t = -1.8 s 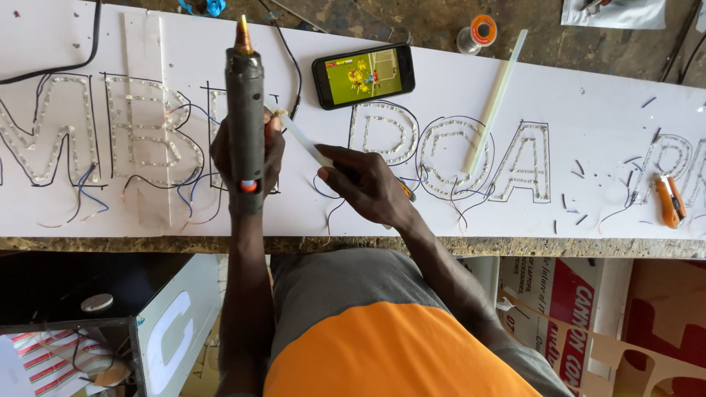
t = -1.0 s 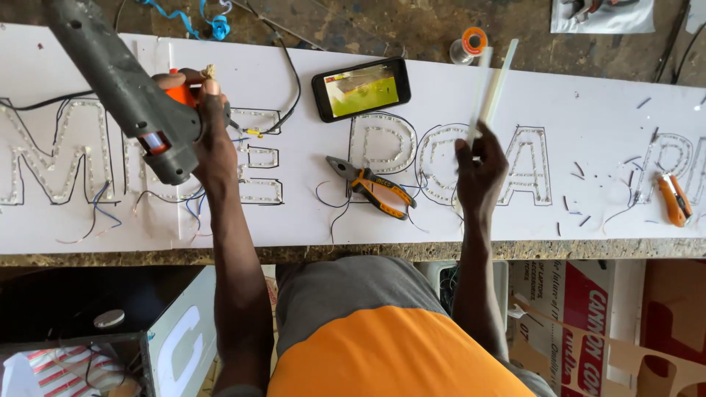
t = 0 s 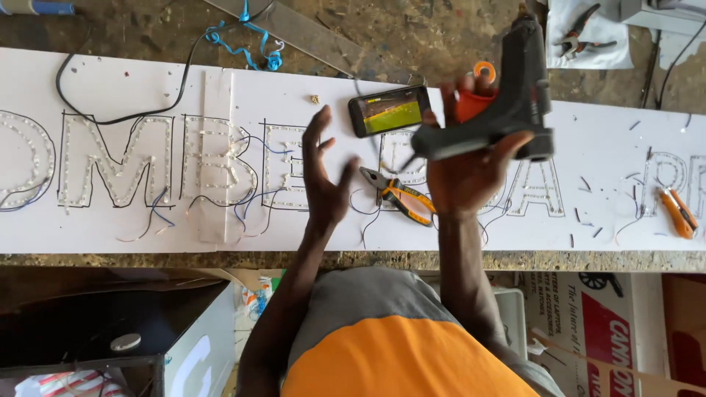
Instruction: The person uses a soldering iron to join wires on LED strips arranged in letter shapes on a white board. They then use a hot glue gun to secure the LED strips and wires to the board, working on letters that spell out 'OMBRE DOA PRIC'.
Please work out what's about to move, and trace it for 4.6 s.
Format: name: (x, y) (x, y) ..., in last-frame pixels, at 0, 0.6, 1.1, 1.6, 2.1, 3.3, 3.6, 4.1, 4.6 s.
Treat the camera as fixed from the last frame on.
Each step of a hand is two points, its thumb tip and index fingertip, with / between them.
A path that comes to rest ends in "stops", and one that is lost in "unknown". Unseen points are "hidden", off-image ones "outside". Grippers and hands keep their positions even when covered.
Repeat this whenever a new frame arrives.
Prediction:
black hot glue gun: (513, 99) (576, 145) (596, 108) (524, 110) (529, 104) (494, 10) outside (523, 35) (525, 85)
black smartphone: (389, 111) (389, 111) (389, 111) (389, 111) (382, 94) (383, 69) (385, 55) (407, 36) (408, 41)
orange solder spool: (483, 74) (483, 74) (483, 74) (483, 74) (483, 74) (449, 32) (415, 19) (416, 3) hidden
left hand: (357, 156)/(324, 115) (404, 170)/(408, 139) (370, 182)/(373, 161) (393, 163)/(347, 111) (362, 129)/(346, 74) (367, 93)/(356, 60) (367, 75)/(359, 46) (382, 50)/outside (353, 95)/(330, 56)
right hand: (504, 129)/(484, 92) (518, 198)/(532, 135) (577, 133)/(604, 99) (512, 133)/(506, 122) (519, 133)/(509, 121) (483, 23)/(476, 7) (463, 3)/outside (509, 54)/(500, 33) (515, 110)/(499, 94)

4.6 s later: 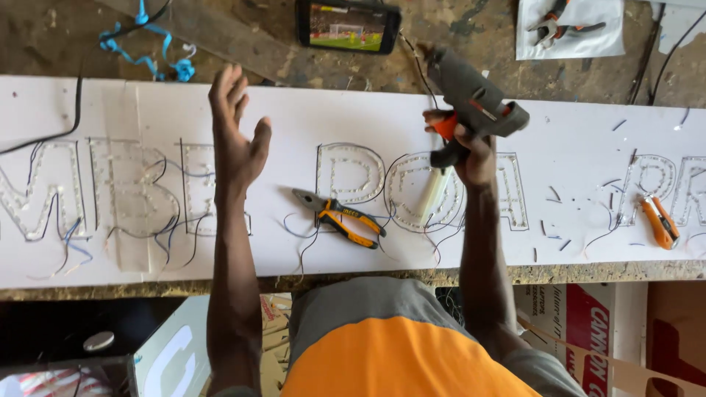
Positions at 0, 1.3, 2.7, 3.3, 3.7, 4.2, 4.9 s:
black hot glue gun: (471, 97) (531, 136) (559, 176) (607, 173) (549, 179) (525, 181) (524, 183)
orange and black combination pliers: (340, 217) (347, 218) (366, 105) (366, 105) (366, 105) hidden hidden
translucent glue stick: (428, 193) (428, 193) (452, 123) (478, 67) (515, 93) stops
translucent glue stick: (438, 190) (438, 190) (489, 115) (519, 48) (583, 121) stops
left hand: (265, 116)/(230, 72) (350, 237)/(356, 205) (448, 166)/(444, 142) (502, 80)/(501, 84) (534, 131)/(501, 99) (473, 235)/(476, 228) (471, 234)/(479, 227)
right hand: (456, 130)/(446, 104) (519, 167)/(499, 139) (575, 178)/(548, 163) (621, 172)/(606, 165) (569, 181)/(544, 167) (537, 193)/(532, 179) (536, 194)/(533, 180)

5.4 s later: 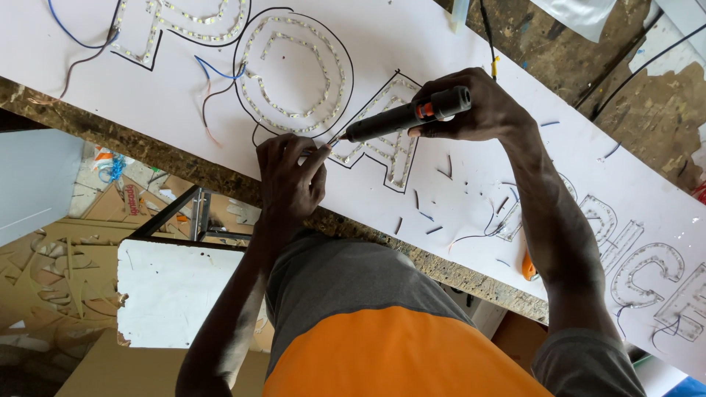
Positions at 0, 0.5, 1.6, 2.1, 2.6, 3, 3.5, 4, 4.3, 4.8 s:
black hot glue gun: (406, 116) (402, 117) (338, 61) (309, 46) (307, 45) (313, 50) (314, 53) (362, 45) (368, 47) outside
left hand: (316, 159)/(329, 148) (313, 161)/(326, 153) (222, 84)/(227, 76) (227, 100)/(236, 85) (241, 90)/(233, 85) (230, 101)/(235, 91) (230, 109)/(235, 93) (226, 131)/(230, 133) (243, 128)/(240, 128) outside
right hand: (413, 136)/(417, 113) (409, 136)/(410, 112) (343, 95)/(346, 54) (318, 74)/(323, 41) (313, 72)/(322, 38) (319, 80)/(328, 46) (319, 80)/(339, 46) (362, 79)/(381, 41) (363, 76)/(382, 41) (483, 26)/(463, 16)

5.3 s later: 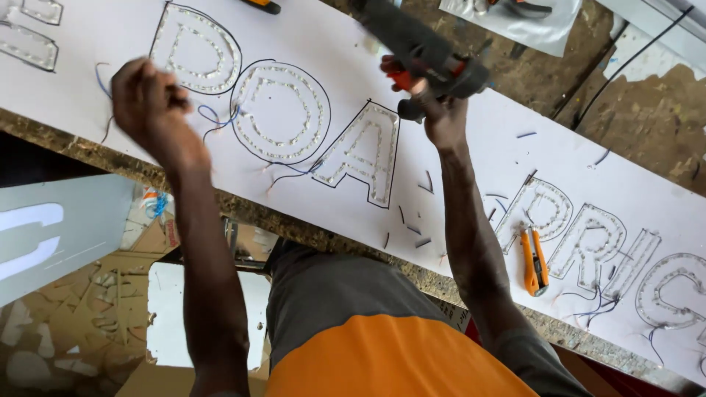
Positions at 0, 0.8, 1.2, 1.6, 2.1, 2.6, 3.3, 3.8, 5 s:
black hot glue gun: (421, 50) (184, 68) (181, 69) (177, 68) (173, 67) (183, 75) (187, 45) (184, 40) (207, 23)
left hand: (161, 73)/(150, 64) (130, 120)/(132, 109) (123, 119)/(128, 108) (124, 119)/(129, 105) (122, 118)/(128, 107) (120, 117)/(125, 105) (115, 109)/(120, 102) (119, 108)/(122, 103) (92, 79)/(92, 78)
right hand: (414, 82)/(404, 61) (194, 89)/(199, 68) (181, 88)/(195, 69) (180, 90)/(194, 77) (175, 89)/(189, 76) (185, 97)/(202, 82) (184, 65)/(202, 48) (180, 57)/(204, 43) (200, 41)/(237, 39)

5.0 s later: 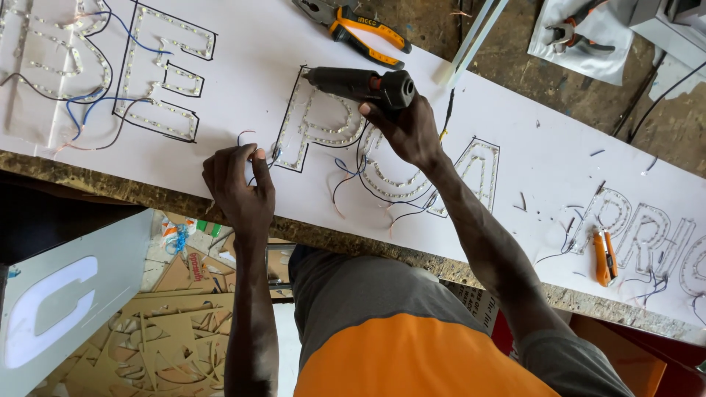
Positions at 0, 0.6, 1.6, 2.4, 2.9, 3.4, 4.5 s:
black hot glue gun: (362, 86) (400, 100) (411, 108) (405, 112) (390, 107) (375, 101) (364, 131)
right hand: (363, 105)/(381, 97) (393, 123)/(403, 111) (411, 124)/(421, 115) (409, 128)/(414, 123) (393, 124)/(400, 110) (378, 120)/(384, 106) (365, 150)/(378, 131)

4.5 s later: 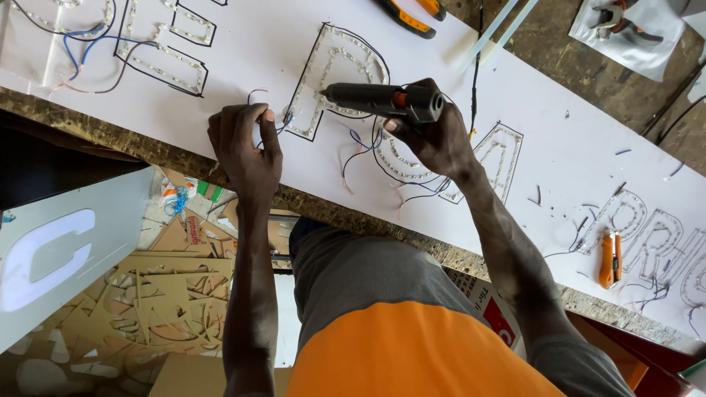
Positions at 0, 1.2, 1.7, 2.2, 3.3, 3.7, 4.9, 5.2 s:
black hot glue gun: (384, 101) (391, 114) (571, 69) (588, 87) (524, 52) (536, 41) (397, 118) (393, 117)
translucent glue stick: (510, 30) (510, 30) (510, 30) outside (468, 218) (478, 212) (600, 126) (586, 138)
left hand: (267, 110)/(270, 106) (267, 111)/(269, 108) (488, 56)/(484, 56) (468, 41)/(480, 25) (504, 159)/(497, 164) (517, 153)/(514, 158) (290, 153)/(292, 147) (292, 152)/(293, 146)
right hand: (382, 123)/(398, 103) (393, 138)/(409, 120) (552, 81)/(550, 72) (569, 102)/(556, 83) (470, 95)/(556, 58) (480, 97)/(570, 53) (411, 138)/(404, 145) (409, 138)/(407, 148)

